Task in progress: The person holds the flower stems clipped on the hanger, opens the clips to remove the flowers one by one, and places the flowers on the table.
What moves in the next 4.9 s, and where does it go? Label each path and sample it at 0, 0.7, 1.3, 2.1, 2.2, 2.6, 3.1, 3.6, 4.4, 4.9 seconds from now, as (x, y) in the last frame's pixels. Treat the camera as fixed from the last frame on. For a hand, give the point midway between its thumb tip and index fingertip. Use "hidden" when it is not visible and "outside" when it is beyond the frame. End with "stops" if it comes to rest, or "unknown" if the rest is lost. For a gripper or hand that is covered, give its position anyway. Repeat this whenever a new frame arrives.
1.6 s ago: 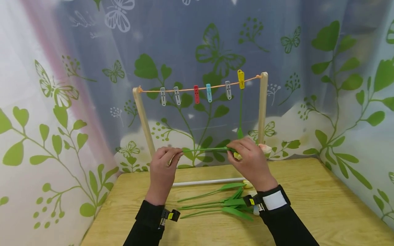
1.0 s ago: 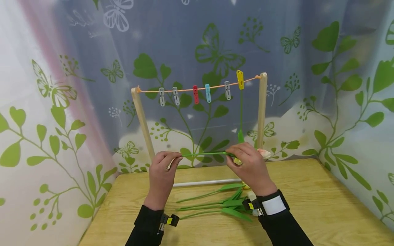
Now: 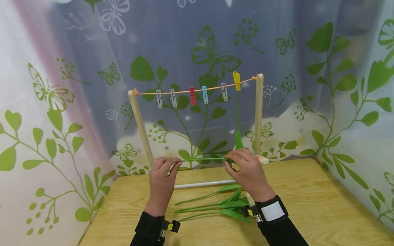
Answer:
pale pink tulip: (220, 159) (220, 160) (219, 163) (218, 167) (218, 168) (218, 169) (218, 172) (218, 175) (218, 181) (218, 184)
left hand: (182, 161) (182, 162) (182, 165) (184, 170) (184, 170) (183, 171) (184, 174) (185, 178) (186, 183) (187, 186)
right hand: (224, 158) (224, 160) (223, 163) (221, 167) (221, 167) (219, 169) (219, 172) (219, 174) (219, 179) (220, 181)

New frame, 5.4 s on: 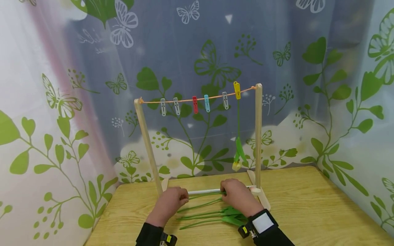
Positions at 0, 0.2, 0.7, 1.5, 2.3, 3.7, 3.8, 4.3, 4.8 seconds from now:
pale pink tulip: (219, 193) (219, 194) (219, 199) (218, 202) (219, 204) (222, 202) stops
left hand: (190, 197) (190, 198) (189, 201) (189, 206) (190, 208) (194, 202) (195, 200) (204, 192) (206, 183)
right hand: (222, 190) (222, 191) (222, 196) (221, 201) (222, 200) (218, 193) (218, 191) (221, 185) (225, 177)

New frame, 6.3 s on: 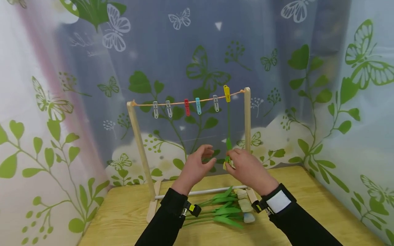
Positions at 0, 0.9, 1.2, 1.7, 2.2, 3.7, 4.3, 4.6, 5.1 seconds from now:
left hand: (214, 151) (227, 125) (228, 120) (231, 114) (231, 108) stops
right hand: (224, 159) (229, 165) (229, 167) (231, 169) (231, 172) (234, 164) (238, 138) (236, 121) (228, 98)

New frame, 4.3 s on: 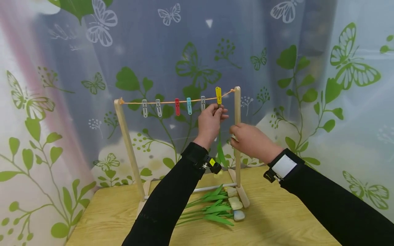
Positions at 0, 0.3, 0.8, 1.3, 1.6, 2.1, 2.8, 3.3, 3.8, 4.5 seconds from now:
right hand: (229, 137) (227, 120) (220, 96) (213, 92) (213, 95) (215, 96) stops

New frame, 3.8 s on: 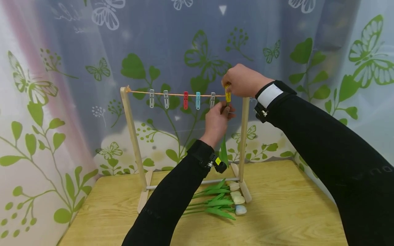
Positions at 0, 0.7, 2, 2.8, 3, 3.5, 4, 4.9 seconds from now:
yellow tulip: (223, 138) (222, 140) (220, 146) (213, 151) (212, 152) (209, 152) (208, 152) (208, 139)
left hand: (230, 108) (229, 109) (228, 114) (223, 123) (220, 122) (216, 122) (210, 122) (199, 119)
right hand: (224, 92) (224, 92) (223, 90) (219, 94) (218, 100) (216, 119) (213, 129) (205, 146)

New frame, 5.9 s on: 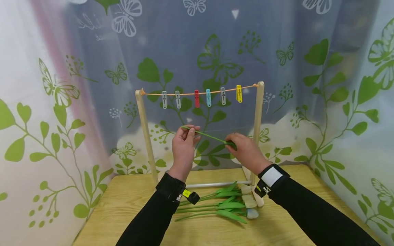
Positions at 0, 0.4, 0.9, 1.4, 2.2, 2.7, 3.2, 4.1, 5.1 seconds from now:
yellow tulip: (223, 141) (221, 142) (219, 142) (218, 144) (218, 144) (217, 150) (217, 153) (218, 159) (217, 162)
left hand: (195, 128) (188, 134) (186, 143) (186, 147) (184, 147) (184, 153) (184, 156) (185, 159) (185, 163)
right hand: (224, 144) (222, 144) (221, 144) (220, 144) (219, 144) (218, 149) (218, 153) (219, 159) (218, 160)

